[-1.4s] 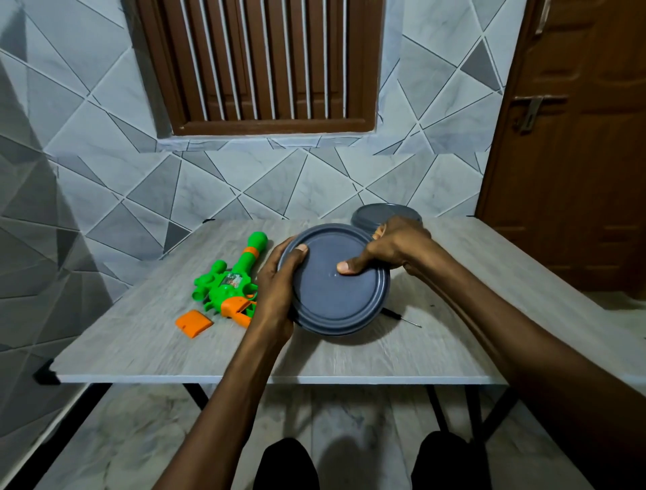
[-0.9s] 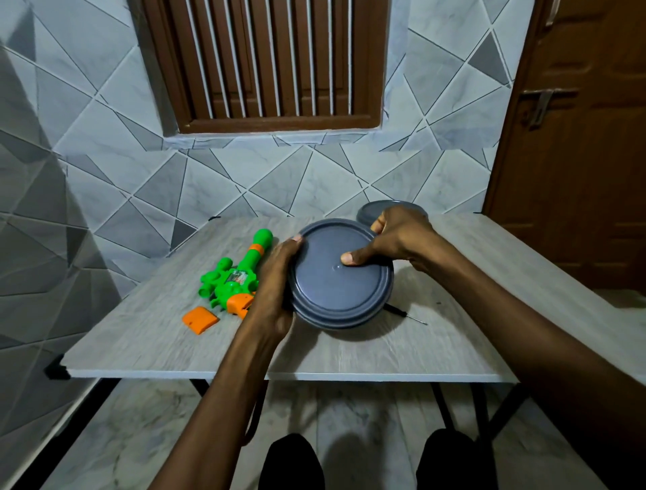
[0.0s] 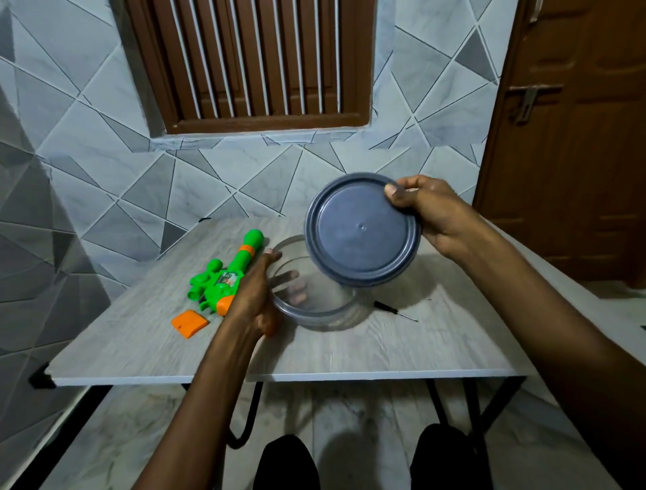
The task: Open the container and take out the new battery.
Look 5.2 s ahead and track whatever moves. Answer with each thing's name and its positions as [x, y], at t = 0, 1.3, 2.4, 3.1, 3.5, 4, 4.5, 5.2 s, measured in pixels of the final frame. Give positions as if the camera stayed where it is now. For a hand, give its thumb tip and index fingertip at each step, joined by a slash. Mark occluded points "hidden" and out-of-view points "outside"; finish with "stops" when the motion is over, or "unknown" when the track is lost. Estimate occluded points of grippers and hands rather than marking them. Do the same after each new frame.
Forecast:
small clear plastic container: [313, 287] [279, 275] [295, 273] [341, 275] [348, 272] [342, 274] [338, 297] [336, 293]
small blue-gray round lid: [362, 229] [430, 262] [430, 262] [430, 262] [439, 252] [377, 200] [338, 255] [333, 253]
white and orange battery: hidden [333, 274] [310, 228] [335, 290] [345, 289] [341, 286] hidden hidden
left hand: [274, 248]/[288, 252] [237, 250]/[251, 255] [254, 251]/[265, 254] [296, 252]/[308, 258] [306, 251]/[316, 256] [301, 251]/[309, 252] [301, 243]/[321, 248] [301, 243]/[302, 246]
right hand: [382, 192]/[387, 192] [323, 275]/[335, 259] [286, 229]/[294, 237] [388, 234]/[395, 243] [415, 254]/[420, 256] [426, 182]/[414, 179] [356, 235]/[359, 240] [341, 227]/[346, 241]

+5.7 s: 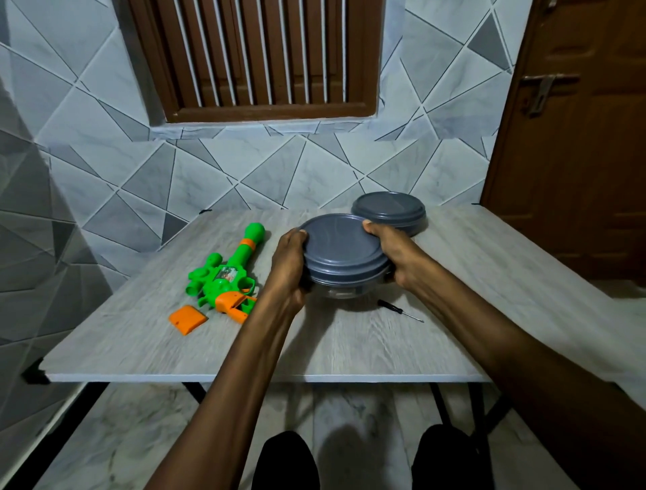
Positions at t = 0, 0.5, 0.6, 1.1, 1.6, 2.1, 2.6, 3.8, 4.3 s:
small clear plastic container: [345, 287] [359, 279] [366, 274] [408, 268] [462, 263] [497, 259] [511, 256] [504, 253] [504, 253]
small blue-gray round lid: [344, 247] [358, 239] [364, 235] [406, 233] [461, 230] [502, 231] [517, 232] [501, 229] [501, 229]
large clear plastic container: [402, 225] [402, 225] [402, 225] [402, 225] [402, 225] [402, 225] [402, 225] [391, 224] [373, 266]
large dark gray round lid: [389, 206] [389, 206] [389, 206] [389, 206] [389, 206] [389, 206] [389, 206] [388, 207] [370, 232]
white and orange battery: hidden hidden [356, 278] [389, 271] hidden hidden hidden hidden hidden
left hand: [309, 236]/[315, 239] [328, 223]/[322, 232] [347, 225]/[323, 224] [390, 228]/[361, 221] [423, 223]/[409, 231] [444, 232]/[439, 236] [430, 245]/[432, 245] [368, 218]/[370, 219] [347, 210]/[349, 220]
right hand: [365, 223]/[359, 236] [378, 221]/[374, 235] [386, 217]/[381, 231] [428, 219]/[423, 226] [479, 222]/[477, 235] [527, 235]/[521, 248] [534, 240]/[535, 247] [406, 208]/[410, 217] [411, 232]/[412, 240]

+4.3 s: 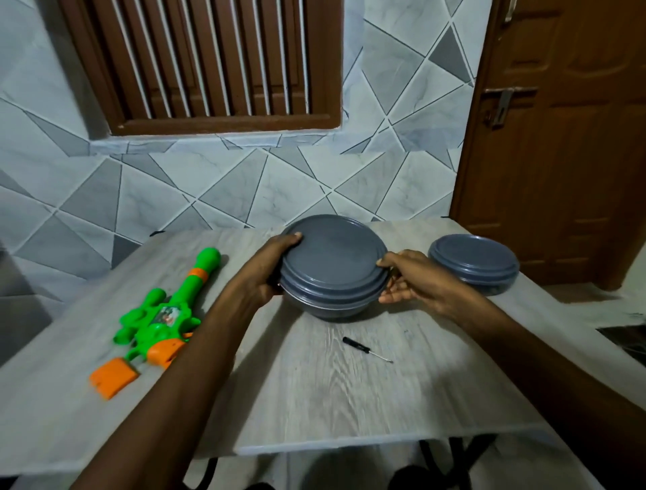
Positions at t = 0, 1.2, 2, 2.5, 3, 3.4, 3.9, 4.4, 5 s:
large clear plastic container: [333, 305] [283, 440] [274, 449] [274, 422] [269, 333] [284, 312] [288, 313] [281, 309] [280, 305]
large dark gray round lid: [333, 259] [291, 343] [282, 345] [287, 322] [350, 233] [389, 197] [375, 279] [362, 311] [362, 311]
blue AA battery: hidden hidden hidden hidden [308, 352] [327, 326] [326, 335] [321, 335] hidden
blue AA battery: hidden hidden hidden hidden [319, 353] [338, 325] [339, 334] [332, 334] hidden
left hand: [305, 236]/[309, 245] [270, 288]/[288, 297] [265, 275]/[281, 298] [239, 280]/[238, 266] [232, 267]/[245, 278] [235, 261]/[251, 270] [238, 258]/[255, 265] [236, 253]/[255, 260] [233, 247]/[250, 252]
right hand: [375, 261]/[378, 269] [301, 312]/[323, 273] [297, 310]/[331, 280] [306, 248]/[314, 255] [391, 190]/[392, 201] [424, 183]/[427, 184] [383, 304]/[382, 302] [315, 291]/[320, 293] [279, 348]/[271, 352]

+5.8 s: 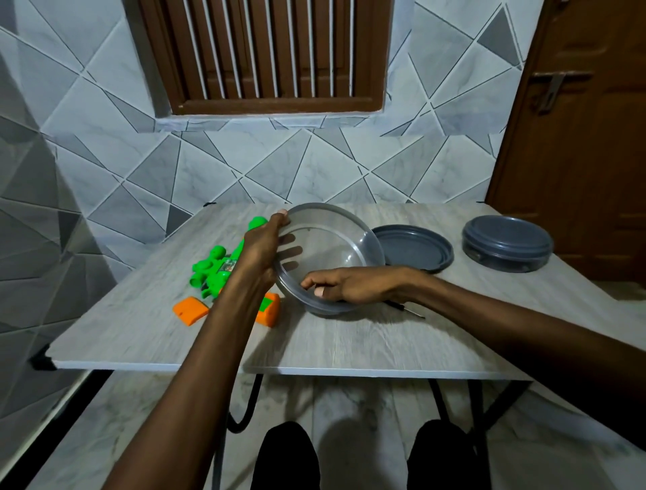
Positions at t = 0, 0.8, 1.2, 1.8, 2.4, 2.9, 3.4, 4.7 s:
blue AA battery: hidden [337, 273] [355, 270] [349, 242] [349, 231] [345, 231] [335, 232] [332, 270]
right hand: [315, 291]/[300, 295] [308, 272]/[339, 294] [319, 237]/[340, 253] [349, 232]/[342, 232] [351, 227]/[346, 220] [351, 228]/[355, 219] [357, 223]/[342, 221] [315, 254]/[317, 250]

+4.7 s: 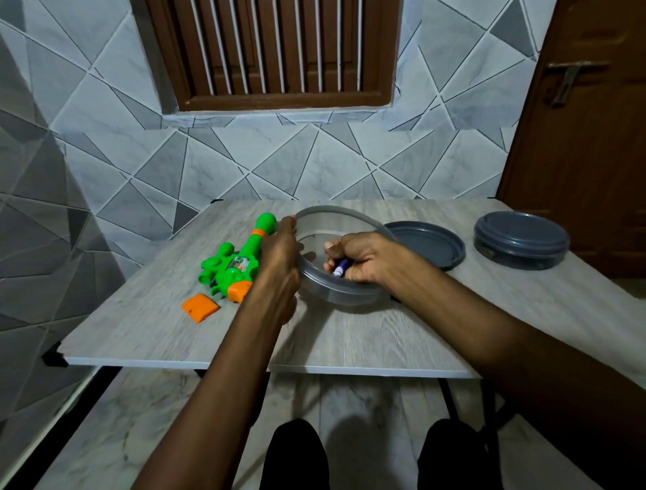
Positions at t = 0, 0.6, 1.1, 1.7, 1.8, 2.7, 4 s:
large clear plastic container: [341, 255] [340, 253] [341, 247] [349, 248] [346, 248] [341, 232] [347, 227]
blue AA battery: [342, 267] [351, 238] [359, 213] [398, 203] [419, 208] hidden hidden
blue AA battery: hidden hidden [370, 219] [411, 217] [429, 216] hidden hidden
left hand: [294, 216]/[300, 225] [291, 219]/[297, 225] [287, 215]/[296, 221] [294, 218]/[305, 223] [293, 218]/[301, 224] [302, 212]/[306, 223] [273, 265]/[282, 263]
right hand: [325, 251]/[328, 247] [327, 278]/[319, 287] [354, 208]/[347, 203] [397, 202]/[386, 191] [410, 192]/[410, 199] [430, 235]/[425, 235] [320, 276]/[327, 296]

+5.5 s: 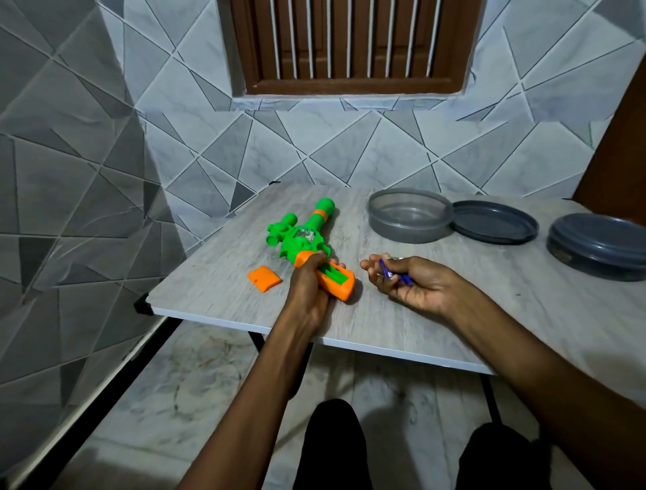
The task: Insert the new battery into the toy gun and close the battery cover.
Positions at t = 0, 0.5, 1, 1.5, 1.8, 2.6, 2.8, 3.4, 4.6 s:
blue AA battery: [385, 269] [384, 274] [376, 264] [352, 260] [341, 269] [335, 274] stops
blue AA battery: [405, 279] [400, 281] [393, 273] [382, 269] [361, 251] [352, 263] [351, 262] [350, 261] [347, 257]
left hand: [329, 255]/[333, 254] [328, 256]/[331, 253] [329, 257]/[331, 254] [328, 258]/[329, 255] [328, 256]/[332, 252] [316, 253]/[328, 253] [317, 254]/[327, 253] [327, 262]/[333, 259] [325, 259]/[332, 256]
right hand: [380, 263]/[367, 261] [382, 264]/[372, 269] [372, 251]/[369, 256] [357, 248]/[350, 259] [337, 249]/[341, 262] [335, 269]/[324, 263] [335, 268]/[325, 264] [334, 268]/[331, 266] [332, 264]/[331, 263]

